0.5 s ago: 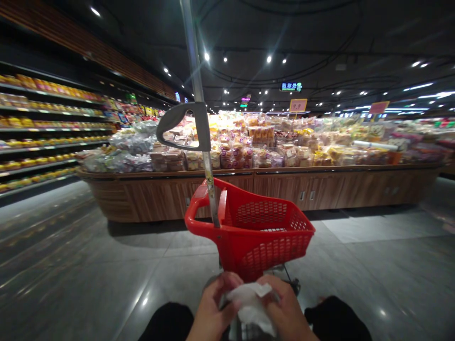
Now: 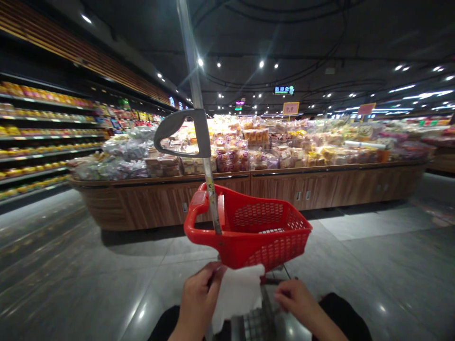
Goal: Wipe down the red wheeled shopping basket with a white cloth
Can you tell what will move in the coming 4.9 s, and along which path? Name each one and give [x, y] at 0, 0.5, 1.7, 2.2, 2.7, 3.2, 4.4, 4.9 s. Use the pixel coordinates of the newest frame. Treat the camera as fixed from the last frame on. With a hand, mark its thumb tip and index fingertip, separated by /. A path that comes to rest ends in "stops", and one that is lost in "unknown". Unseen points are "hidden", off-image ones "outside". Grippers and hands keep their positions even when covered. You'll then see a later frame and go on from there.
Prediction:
red wheeled shopping basket: [253, 232] [253, 232] [253, 238] [250, 241] stops
white cloth: [237, 293] [264, 305] [243, 251] [253, 258] [224, 255] [246, 251] [248, 242] [266, 240]
left hand: [226, 272]/[229, 274] [248, 288]/[246, 274] [218, 239]/[213, 237] [210, 241]/[205, 239] [208, 241]/[201, 240] [206, 240]/[200, 240] [205, 238]/[199, 238] [206, 235]/[198, 239]
right hand: [272, 295]/[272, 303] [268, 288]/[264, 288] [244, 239]/[241, 242] [251, 245]/[247, 244] [227, 246]/[221, 246] [252, 248]/[248, 247] [253, 256]/[238, 241] [271, 254]/[258, 237]

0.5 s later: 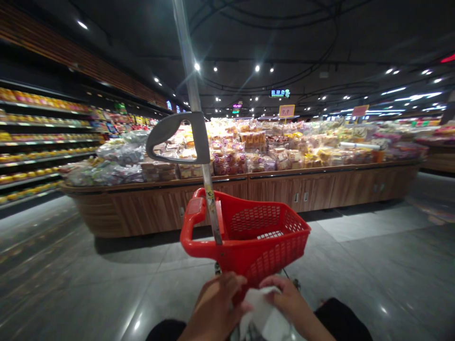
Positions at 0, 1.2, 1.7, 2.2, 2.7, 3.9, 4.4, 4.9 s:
red wheeled shopping basket: [252, 238] [250, 243] [247, 246] [245, 247] [244, 249] [245, 248] [244, 246] [241, 246]
white cloth: [262, 314] [240, 256] [251, 264] [220, 262] [243, 257] [245, 247] [264, 245] [272, 244]
left hand: [244, 297]/[243, 281] [214, 245]/[209, 243] [206, 248]/[200, 246] [203, 248]/[197, 247] [201, 247]/[195, 247] [201, 245]/[194, 245] [201, 242]/[193, 246] [198, 241]/[193, 248]
right hand: [266, 295]/[262, 295] [241, 244]/[238, 247] [249, 250]/[245, 250] [223, 252]/[217, 252] [249, 254]/[245, 253] [251, 262]/[235, 247] [269, 258]/[255, 242] [277, 257]/[264, 242]

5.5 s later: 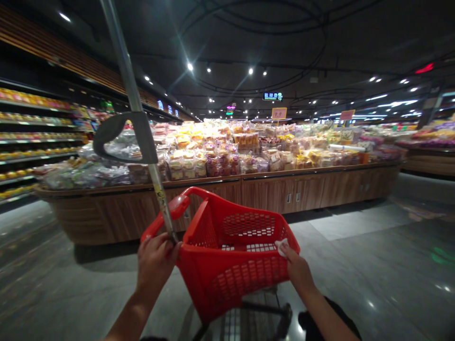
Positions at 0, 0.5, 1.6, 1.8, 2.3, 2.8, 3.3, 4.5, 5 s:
red wheeled shopping basket: [230, 250] [226, 247] [221, 250] [218, 249] [213, 252] [211, 253] stops
white cloth: [282, 247] [271, 251] [275, 264] [281, 263] [285, 257] [277, 264] [271, 258] [262, 278] [268, 252]
left hand: [179, 246]/[173, 250] [240, 252]/[234, 252] [227, 256]/[221, 257] [224, 258]/[219, 257] [215, 261]/[212, 257] [259, 282]/[258, 279] [253, 285]/[250, 283] [257, 303]/[243, 287] [256, 289]/[250, 286]
right hand: [289, 260]/[278, 245] [276, 264]/[266, 249] [286, 280]/[272, 265] [291, 281]/[277, 265] [297, 277]/[285, 262] [283, 281]/[271, 269] [277, 275]/[266, 264] [270, 289]/[258, 285] [271, 262]/[262, 258]

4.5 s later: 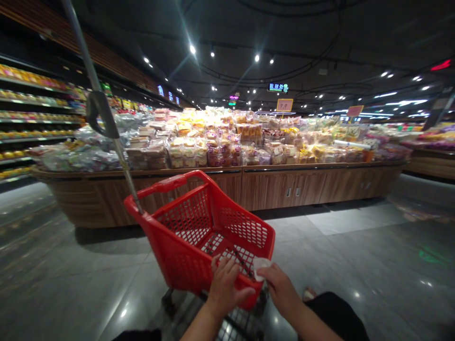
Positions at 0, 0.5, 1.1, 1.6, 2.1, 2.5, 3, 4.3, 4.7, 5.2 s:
red wheeled shopping basket: [208, 238] [208, 239] [215, 236] [221, 234] [221, 234] [216, 236] [214, 238] [217, 239] stops
white cloth: [261, 267] [267, 243] [262, 266] [261, 263] [252, 267] [261, 260] [258, 261] [250, 248] [249, 264] [250, 253]
left hand: [255, 291]/[242, 275] [255, 277]/[249, 274] [254, 290]/[249, 294] [237, 285]/[230, 291] [234, 287]/[223, 294] [230, 284]/[223, 291] [244, 278]/[238, 284] [228, 290]/[221, 298] [225, 292]/[219, 300] [223, 297]/[216, 304]
right hand: [268, 278]/[256, 274] [270, 252]/[261, 248] [266, 283]/[254, 275] [268, 277]/[255, 265] [259, 279]/[247, 269] [267, 272]/[254, 265] [269, 271]/[258, 263] [251, 253]/[246, 254] [252, 264]/[250, 266] [251, 253]/[251, 256]

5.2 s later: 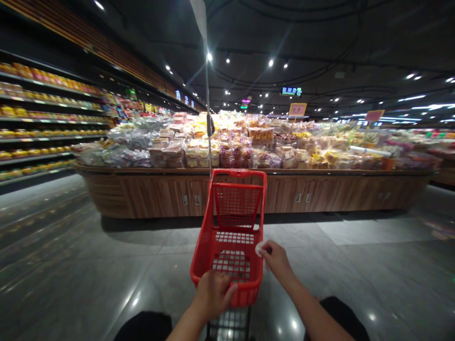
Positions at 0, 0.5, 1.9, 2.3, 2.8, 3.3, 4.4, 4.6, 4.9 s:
red wheeled shopping basket: [232, 236] [236, 238] [232, 234] [231, 233] [231, 230] [229, 230] [224, 231] stops
white cloth: [260, 249] [262, 262] [258, 233] [258, 233] [259, 227] [261, 228] [255, 229] [249, 233] [264, 218]
left hand: [235, 285]/[228, 291] [232, 287]/[223, 295] [247, 272]/[244, 270] [243, 273]/[242, 271] [236, 271]/[234, 272] [224, 271]/[222, 277] [219, 259]/[215, 260] [231, 246]/[226, 250] [227, 246]/[223, 251]
right hand: [262, 250]/[262, 252] [262, 257]/[263, 260] [257, 234]/[256, 237] [258, 232]/[256, 234] [258, 227]/[256, 228] [256, 228]/[253, 228] [253, 227]/[249, 230] [246, 232]/[243, 234] [261, 217]/[258, 219]

